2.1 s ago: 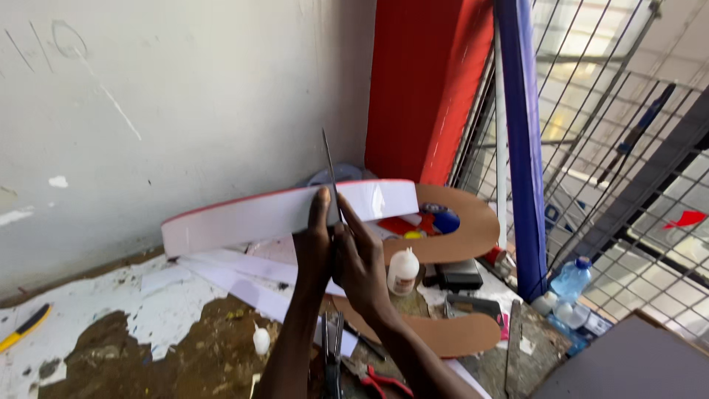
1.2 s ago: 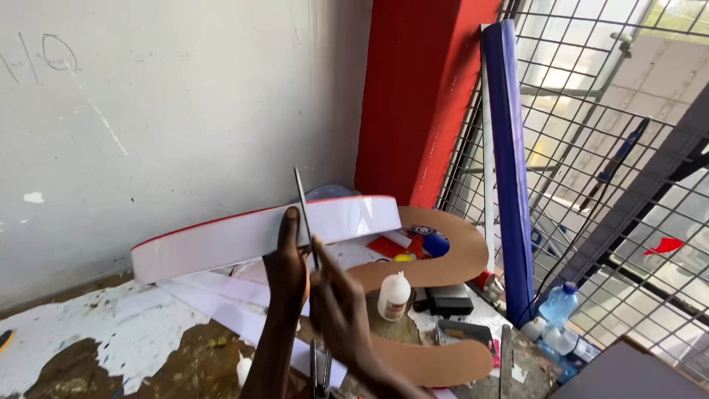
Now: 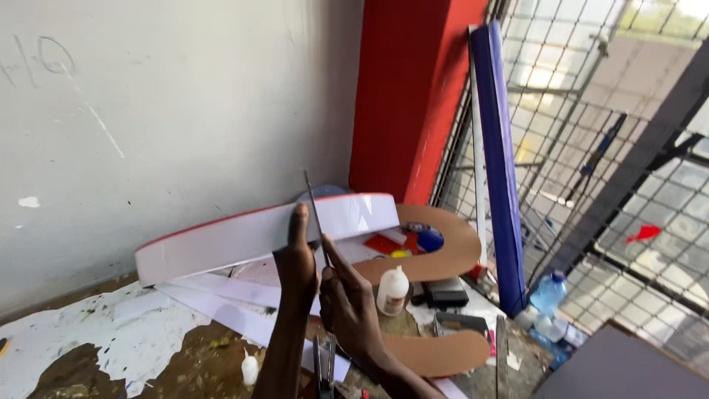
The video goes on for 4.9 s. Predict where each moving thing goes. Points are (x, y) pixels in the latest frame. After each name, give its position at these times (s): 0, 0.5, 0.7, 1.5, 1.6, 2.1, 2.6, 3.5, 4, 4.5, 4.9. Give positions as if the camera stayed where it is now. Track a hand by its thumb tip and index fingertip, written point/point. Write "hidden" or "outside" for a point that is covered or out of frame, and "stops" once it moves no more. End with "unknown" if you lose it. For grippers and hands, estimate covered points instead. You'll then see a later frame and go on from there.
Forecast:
white oval channel letter O with brown face and red trim: (267, 234) (268, 238) (265, 217) (268, 225) (270, 228) (268, 236) (265, 231) (268, 230) (266, 235) (258, 228) (265, 239)
flat metal hand file: (317, 219) (317, 229) (312, 188) (322, 200) (324, 217) (316, 225) (313, 221) (331, 224) (314, 201) (305, 194) (315, 226)
left hand: (303, 209)/(309, 207) (301, 215)/(309, 213) (307, 218)/(310, 216) (317, 216)/(316, 216) (307, 203)/(315, 206) (301, 217)/(304, 227) (295, 208)/(306, 215) (309, 209)/(314, 208) (303, 223)/(308, 228) (292, 217)/(303, 218) (297, 217)/(304, 214)
right hand: (330, 259)/(325, 224) (327, 277)/(323, 238) (329, 258)/(323, 226) (338, 263)/(333, 233) (333, 260)/(330, 229) (326, 271)/(323, 235) (327, 273)/(322, 235) (348, 276)/(348, 238) (329, 272)/(324, 238) (320, 267)/(316, 233) (324, 272)/(319, 235)

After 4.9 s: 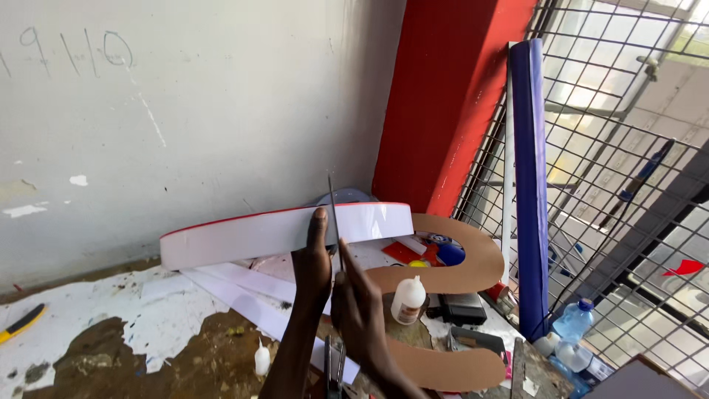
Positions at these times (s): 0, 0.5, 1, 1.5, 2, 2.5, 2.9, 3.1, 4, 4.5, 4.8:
white oval channel letter O with brown face and red trim: (286, 232) (282, 228) (281, 244) (278, 243) (281, 258) (280, 266) (279, 268) (278, 268) (274, 270) stops
flat metal hand file: (336, 223) (333, 216) (331, 235) (363, 311) hidden hidden hidden hidden hidden (357, 337) (357, 337)
left hand: (318, 213)/(325, 211) (318, 208)/(325, 206) (306, 226)/(311, 224) (299, 242)/(288, 233) (309, 258)/(285, 246) (307, 276)/(280, 268) (298, 280)/(270, 279) (296, 280)/(265, 279) (293, 286)/(256, 290) (291, 289)/(250, 293) (283, 286)/(236, 292)
right hand: (342, 269)/(339, 232) (342, 264)/(341, 227) (343, 289)/(336, 251) (366, 337)/(363, 315) (341, 282)/(327, 271) (316, 267)/(307, 260) (309, 281)/(305, 278) (307, 283)/(301, 284) (306, 296)/(303, 289) (301, 298)/(297, 300) (297, 299)/(290, 301)

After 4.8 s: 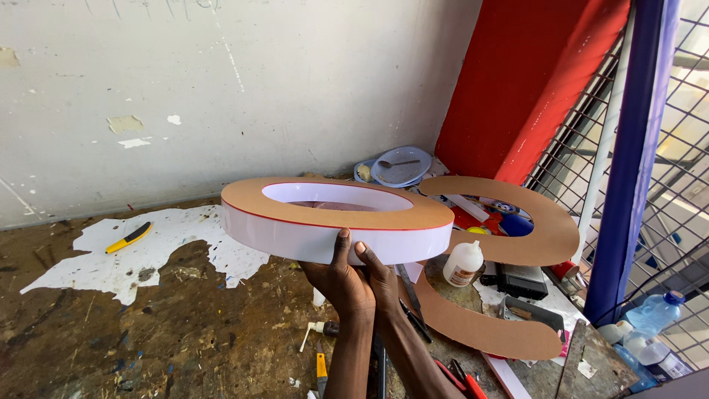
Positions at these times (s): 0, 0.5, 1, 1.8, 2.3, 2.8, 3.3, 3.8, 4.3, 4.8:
white oval channel letter O with brown face and red trim: (337, 218) (338, 216) (344, 205) (345, 190) (348, 168) (360, 181) (351, 186) (348, 191) (344, 190) (341, 192)
flat metal hand file: (410, 290) (410, 290) (403, 262) (423, 257) (384, 256) (410, 154) (400, 170) (392, 173) (388, 178) (382, 177)
left hand: (346, 231)/(304, 231) (344, 229)/(312, 227) (347, 212)/(340, 206) (337, 181)/(339, 194) (344, 149)/(342, 158) (383, 170)/(388, 176) (390, 186)/(381, 164) (381, 180)/(388, 186) (377, 183)/(381, 179) (372, 183)/(379, 180)
right hand: (356, 247)/(349, 249) (354, 245)/(341, 250) (388, 284)/(384, 267) (433, 296)/(427, 283) (394, 318)/(390, 273) (400, 216)/(408, 183) (398, 228)/(402, 192) (394, 235)/(400, 198) (393, 242)/(397, 206) (389, 237)/(390, 201)

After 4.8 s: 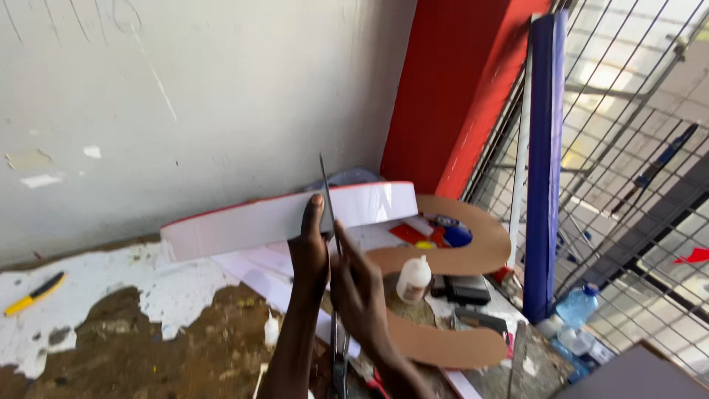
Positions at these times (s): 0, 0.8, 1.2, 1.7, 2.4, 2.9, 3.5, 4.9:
white oval channel letter O with brown face and red trim: (289, 218) (291, 212) (288, 200) (293, 210) (298, 201) (295, 204) (290, 210) (288, 212)
flat metal hand file: (329, 203) (338, 211) (338, 175) (344, 194) (348, 179) (346, 183) (338, 204) (336, 208)
left hand: (320, 208)/(327, 205) (324, 193)/(330, 185) (334, 215)/(333, 194) (340, 215)/(341, 199) (332, 189)/(342, 198) (328, 194)/(335, 190) (326, 202)/(329, 193) (322, 195)/(325, 191)
right hand: (340, 261)/(339, 225) (343, 251)/(342, 214) (348, 250)/(347, 215) (349, 263)/(350, 229) (347, 245)/(351, 211) (348, 250)/(352, 216) (347, 264)/(348, 230) (341, 263)/(346, 224)

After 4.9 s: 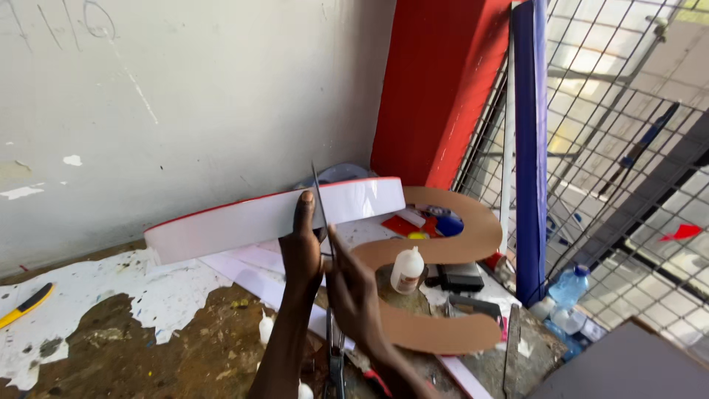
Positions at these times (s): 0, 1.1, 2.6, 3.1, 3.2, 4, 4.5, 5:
flat metal hand file: (322, 209) (326, 199) (325, 204) (327, 199) (331, 229) (322, 235) (324, 228) (328, 205)
left hand: (308, 197)/(311, 193) (311, 199)/(317, 195) (314, 209)/(324, 207) (318, 217)/(325, 213) (317, 206)/(326, 201) (308, 202)/(313, 197) (313, 210)/(318, 204) (323, 221)/(324, 208)

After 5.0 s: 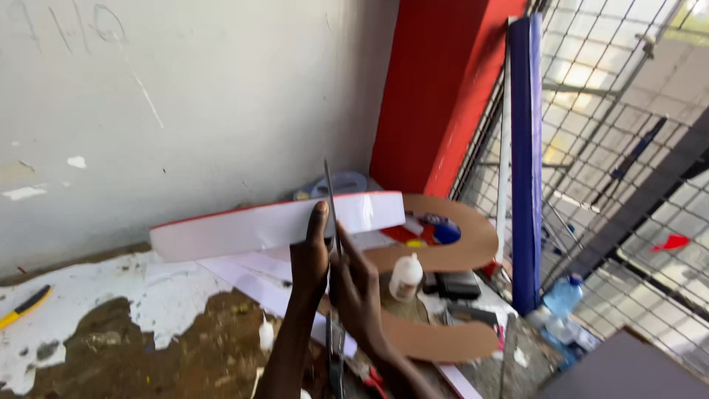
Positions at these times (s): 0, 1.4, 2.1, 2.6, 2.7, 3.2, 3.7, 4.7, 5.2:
white oval channel letter O with brown face and red trim: (278, 225) (267, 259) (269, 265) (270, 257) (271, 250) (285, 241) (294, 250) (287, 254) (292, 249)
flat metal hand file: (332, 208) (389, 283) (390, 283) (382, 278) (377, 266) (399, 232) (402, 243) (376, 263) (377, 260)
left hand: (327, 224)/(327, 212) (287, 279)/(265, 263) (296, 287)/(258, 274) (291, 278)/(266, 270) (293, 270)/(268, 263) (342, 248)/(324, 238) (343, 254)/(346, 259) outside outside
right hand: (339, 272)/(339, 239) (355, 286)/(349, 264) (353, 292)/(358, 278) (351, 288)/(351, 294) (351, 280)/(351, 285) (374, 246)/(371, 247) (372, 258)/(367, 259) (341, 274)/(343, 270) (345, 269)/(346, 264)

